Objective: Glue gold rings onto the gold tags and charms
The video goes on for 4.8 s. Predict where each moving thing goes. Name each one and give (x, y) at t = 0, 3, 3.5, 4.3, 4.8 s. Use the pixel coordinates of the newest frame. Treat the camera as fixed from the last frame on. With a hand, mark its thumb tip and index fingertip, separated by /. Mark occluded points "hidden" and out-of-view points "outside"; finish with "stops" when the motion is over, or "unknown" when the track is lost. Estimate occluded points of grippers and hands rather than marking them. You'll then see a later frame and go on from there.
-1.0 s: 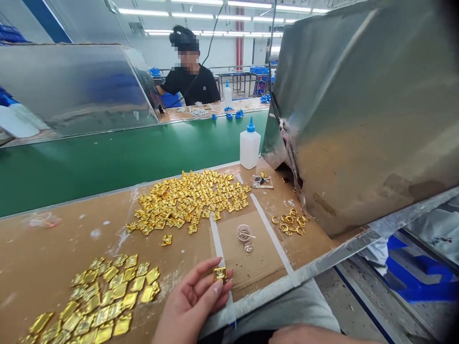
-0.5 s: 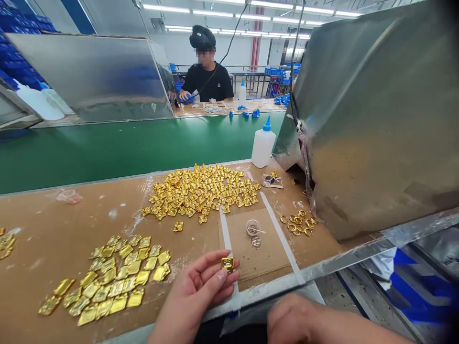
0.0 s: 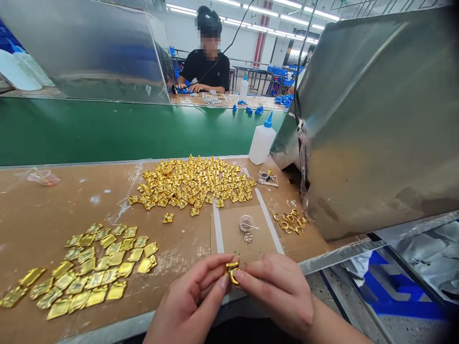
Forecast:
gold tag with ring attached: (232, 270) (113, 201) stops
square gold tag: (32, 277) (11, 287) (20, 280) (235, 240) (234, 244)
left hand: (230, 276)/(234, 258) (30, 296)/(13, 297) (27, 278)/(0, 289) (239, 248)/(234, 235) (242, 251)/(233, 243)

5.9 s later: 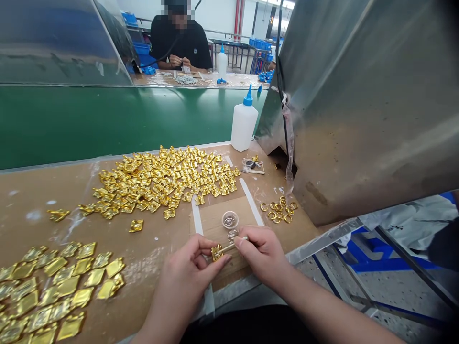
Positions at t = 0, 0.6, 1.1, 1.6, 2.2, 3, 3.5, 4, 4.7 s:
square gold tag: (217, 252) (217, 251) (217, 252) (218, 252) (216, 252) (215, 252) (218, 258) (222, 266) (220, 260)
gold ring: hidden hidden hidden hidden hidden (264, 207) (270, 244) (238, 270) hidden
thin glue applicator stick: (229, 247) (229, 247) (238, 217) (230, 244) (231, 242) (236, 220) stops
right hand: (236, 240)/(252, 255) (236, 242)/(253, 257) (243, 217)/(255, 234) (241, 235)/(258, 251) (241, 232)/(258, 248) (268, 211)/(269, 213) (274, 249)/(271, 247) (246, 279)/(247, 277) (227, 270)/(226, 278)

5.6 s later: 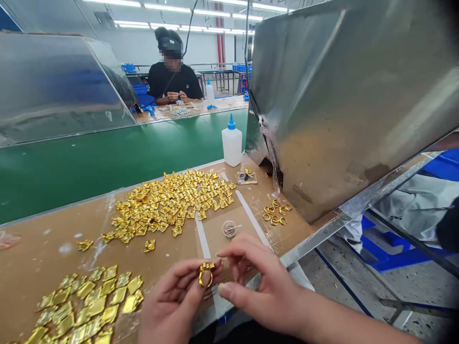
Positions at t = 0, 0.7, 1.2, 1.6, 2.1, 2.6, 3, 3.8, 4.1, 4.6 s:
square gold tag: (207, 267) (206, 275) (212, 269) (216, 263) (213, 263) (204, 283) (165, 257) (159, 248) stops
gold ring: (206, 278) (200, 287) (207, 276) (210, 270) (215, 270) (208, 294) hidden hidden hidden hidden
square gold tag: (135, 284) (135, 284) (135, 284) (135, 284) (135, 284) (135, 284) (140, 279) (151, 268) (204, 260) (223, 263)
left hand: (207, 276)/(206, 268) (207, 282)/(202, 275) (216, 274)/(211, 268) (220, 267)/(217, 265) (219, 271)/(215, 251) (207, 292)/(204, 282) (162, 261)/(162, 256) (153, 271)/(151, 271) (202, 256)/(207, 257) (224, 269)/(225, 265)
right hand: (218, 296)/(214, 263) (220, 290)/(206, 289) (233, 296)/(206, 285) (235, 294)/(212, 287) (218, 258)/(221, 280) (213, 269)/(208, 291) (226, 299)/(230, 314) (235, 228)/(246, 236) (232, 221)/(241, 229) (239, 214)/(251, 224)

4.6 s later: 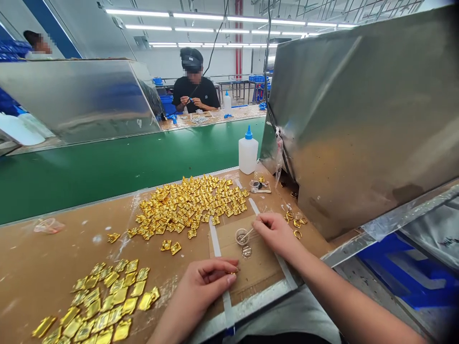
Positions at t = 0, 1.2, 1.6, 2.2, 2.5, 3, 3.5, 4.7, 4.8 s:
thin glue applicator stick: (247, 233) (242, 260) (242, 263) (249, 238) (241, 263) (242, 263) (247, 237) stops
left hand: (237, 277)/(237, 273) (237, 271)/(232, 256) (237, 270)/(232, 256) (236, 269)/(230, 255) (236, 270)/(230, 255) (236, 270)/(231, 255) (237, 269)/(226, 254) (239, 279)/(228, 258) (240, 279)/(229, 257)
right hand: (252, 223)/(265, 234) (246, 252)/(260, 267) (247, 255)/(261, 270) (255, 233)/(267, 249) (247, 254)/(261, 270) (247, 254)/(261, 269) (261, 222)/(267, 232) (279, 229)/(282, 233) (277, 228)/(280, 233)

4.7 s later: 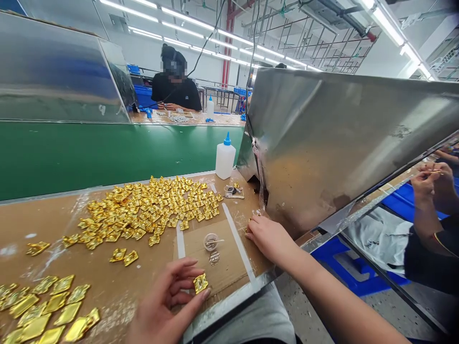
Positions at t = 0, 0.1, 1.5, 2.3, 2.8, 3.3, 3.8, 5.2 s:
square gold tag: (200, 283) (201, 282) (219, 283) (194, 290) (205, 291) (216, 292) (229, 293) (212, 324)
gold ring: hidden hidden (236, 268) (237, 256) (239, 266) (244, 282) (232, 288) (220, 332)
left hand: (203, 286)/(194, 265) (204, 286)/(195, 264) (223, 295)/(213, 249) (203, 293)/(192, 267) unknown
right hand: (248, 234)/(251, 238) (247, 233)/(249, 237) (238, 268)/(231, 276) (240, 259)/(240, 263) unknown

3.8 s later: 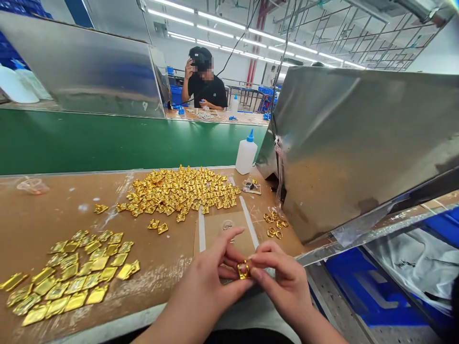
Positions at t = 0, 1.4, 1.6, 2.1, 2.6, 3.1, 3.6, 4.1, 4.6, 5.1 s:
square gold tag: (243, 270) (228, 287) (225, 282) (219, 285) (207, 285) (194, 222) stops
gold ring: (247, 266) (237, 291) (232, 284) (223, 291) (212, 287) hidden hidden hidden hidden hidden
square gold tag: (133, 268) (133, 268) (133, 268) (133, 268) (133, 268) (134, 266) (135, 265) (155, 255) (216, 246) (219, 243)
right hand: (253, 273)/(249, 262) (257, 311)/(243, 305) (247, 276)/(242, 272) (230, 285)/(230, 285) (221, 279)/(222, 284) (245, 243)/(244, 253) (233, 229)/(242, 239) (235, 222)/(242, 230) (228, 222)/(235, 228) (229, 220)/(237, 229)

